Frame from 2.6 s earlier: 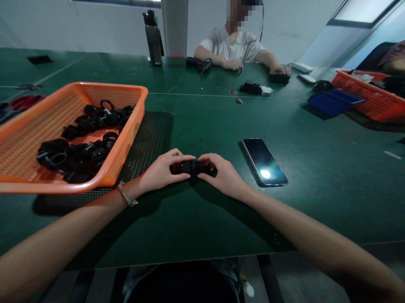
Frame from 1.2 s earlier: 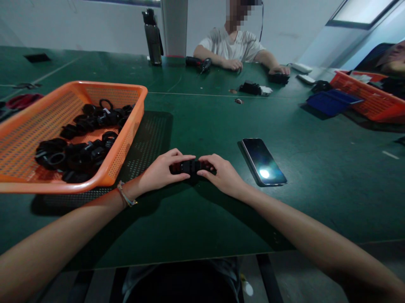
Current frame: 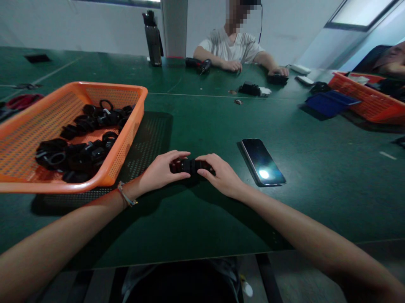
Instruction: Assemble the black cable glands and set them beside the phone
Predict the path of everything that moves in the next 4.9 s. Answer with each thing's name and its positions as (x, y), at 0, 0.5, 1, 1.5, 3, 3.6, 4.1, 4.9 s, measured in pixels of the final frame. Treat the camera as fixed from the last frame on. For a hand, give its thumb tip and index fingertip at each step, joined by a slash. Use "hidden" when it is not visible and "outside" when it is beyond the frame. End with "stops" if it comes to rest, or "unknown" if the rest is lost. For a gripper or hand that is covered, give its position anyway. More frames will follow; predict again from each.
left hand: (190, 174)/(192, 156) (191, 177)/(192, 164) stops
right hand: (197, 171)/(194, 163) (193, 181)/(192, 164) (194, 179)/(193, 165) (193, 179)/(193, 166) (194, 174)/(192, 165) (193, 178)/(194, 163) (193, 176)/(193, 164) (195, 173)/(194, 164)

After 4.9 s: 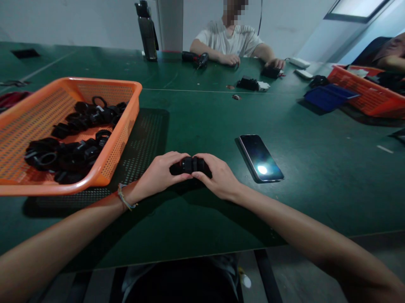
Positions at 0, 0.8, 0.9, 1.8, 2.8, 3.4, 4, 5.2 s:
black cable gland: (192, 165) (186, 160) (186, 160) (184, 157) (184, 157) (186, 157) (184, 157) (184, 154)
left hand: (192, 175)/(191, 162) (179, 145)/(183, 165) (177, 146)/(184, 163) (174, 143)/(179, 162) (179, 152)/(178, 155) (180, 143)/(187, 154) (175, 141)/(181, 160) (174, 144)/(180, 154)
right hand: (192, 171)/(191, 162) (192, 150)/(191, 157) (194, 148)/(190, 155) (180, 163)/(184, 146) (184, 158)/(182, 155) (183, 165)/(181, 149) (180, 168)/(180, 150) (179, 160)/(181, 150)

